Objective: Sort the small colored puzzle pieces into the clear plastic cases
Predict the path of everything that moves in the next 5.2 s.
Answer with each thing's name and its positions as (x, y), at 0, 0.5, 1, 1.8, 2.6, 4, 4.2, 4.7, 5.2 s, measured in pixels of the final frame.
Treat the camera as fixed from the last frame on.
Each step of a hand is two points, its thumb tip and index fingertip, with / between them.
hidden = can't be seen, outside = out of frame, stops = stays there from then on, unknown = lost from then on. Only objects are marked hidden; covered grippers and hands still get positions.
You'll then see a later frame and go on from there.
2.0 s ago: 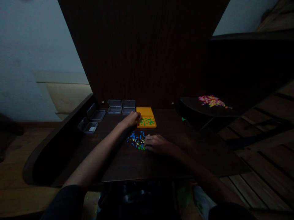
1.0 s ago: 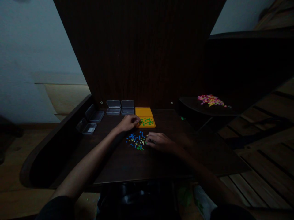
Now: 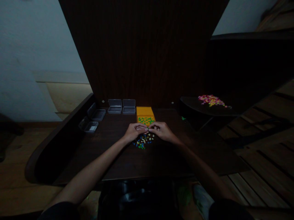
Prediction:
small green puzzle piece: (148, 128) (150, 125) (146, 118) (146, 119) hidden hidden hidden hidden hidden
left hand: (149, 130)/(147, 128) (145, 126)/(143, 124) (142, 124)/(141, 122) stops
right hand: (149, 130)/(149, 130) (151, 127)/(149, 125) (149, 121)/(145, 119) (150, 121)/(145, 119) (149, 122)/(145, 121) (148, 120)/(146, 121) (148, 120)/(146, 121) (141, 124)/(141, 122) (142, 124)/(142, 122)

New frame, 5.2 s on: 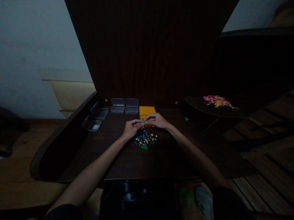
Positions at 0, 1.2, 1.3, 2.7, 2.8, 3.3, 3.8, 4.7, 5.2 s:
small green puzzle piece: (145, 122) (151, 119) (150, 119) hidden hidden hidden hidden hidden hidden
small green puzzle piece: hidden hidden hidden (142, 122) (142, 121) (144, 120) (153, 118) hidden hidden
left hand: (146, 125)/(144, 123) (143, 121)/(142, 121) (143, 121)/(142, 121) (143, 122)/(141, 122) (143, 123)/(141, 123) (143, 121)/(142, 122) (146, 134)/(147, 135) (143, 138)/(146, 139) (138, 145)/(143, 146)
right hand: (145, 124)/(145, 122) (152, 120)/(150, 120) (151, 120)/(150, 120) (143, 123)/(142, 122) (143, 123)/(141, 122) (145, 122)/(144, 123) (154, 119)/(153, 120) (149, 139)/(147, 140) (150, 139)/(148, 141)

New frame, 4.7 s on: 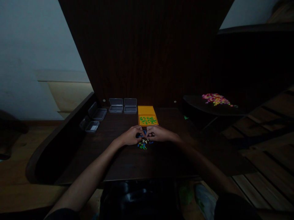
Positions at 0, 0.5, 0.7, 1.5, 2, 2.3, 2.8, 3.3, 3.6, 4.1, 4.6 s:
left hand: (142, 138)/(145, 138) (137, 145)/(142, 146) (138, 148)/(141, 149) (140, 149)/(144, 152) (141, 150)/(145, 153) (140, 150)/(145, 152) (139, 149)/(143, 153) (138, 150)/(142, 153) stops
right hand: (148, 139)/(146, 140) (149, 139)/(147, 140) (149, 139)/(147, 140) (147, 138)/(147, 139) (156, 117)/(154, 118) (155, 116)/(154, 118) (157, 121)/(154, 120) stops

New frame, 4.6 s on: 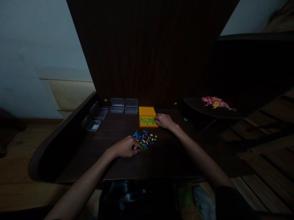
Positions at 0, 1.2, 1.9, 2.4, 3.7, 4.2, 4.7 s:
right hand: (156, 120)/(155, 121) (156, 121)/(156, 122) (153, 130)/(150, 130) (148, 148)/(148, 149) (153, 123)/(151, 124) (149, 122)/(144, 122) (148, 123)/(143, 123)

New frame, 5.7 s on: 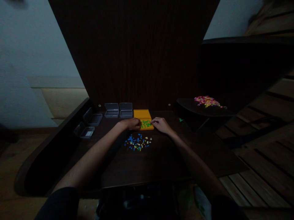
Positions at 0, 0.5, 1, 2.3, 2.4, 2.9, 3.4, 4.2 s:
small green puzzle piece: hidden hidden hidden (137, 149) (137, 149) (137, 149) (135, 153) (145, 120)
left hand: (139, 128)/(138, 129) (137, 127)/(139, 127) (135, 125)/(140, 126) (133, 150)/(136, 151) (133, 149)/(135, 150) (134, 146)/(138, 148) (136, 147)/(135, 149) (135, 147)/(138, 149)
right hand: (153, 123)/(149, 123) (153, 123)/(149, 124) (150, 127)/(146, 127) (143, 149)/(141, 150) (142, 149)/(140, 149) (141, 152)/(138, 151) (137, 156)/(137, 155) (146, 120)/(147, 121)

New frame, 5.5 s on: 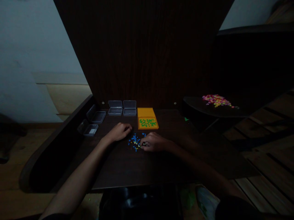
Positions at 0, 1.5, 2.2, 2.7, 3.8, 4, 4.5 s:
left hand: (131, 129)/(132, 131) (131, 138)/(134, 138) (134, 138)/(137, 138) (132, 137)/(138, 137) (139, 129)/(140, 130) (140, 129)/(140, 129) (142, 130)/(141, 131)
right hand: (142, 148)/(141, 148) (144, 125)/(143, 125) (142, 125)/(141, 126) (145, 125)/(142, 126) (140, 131)/(141, 132) stops

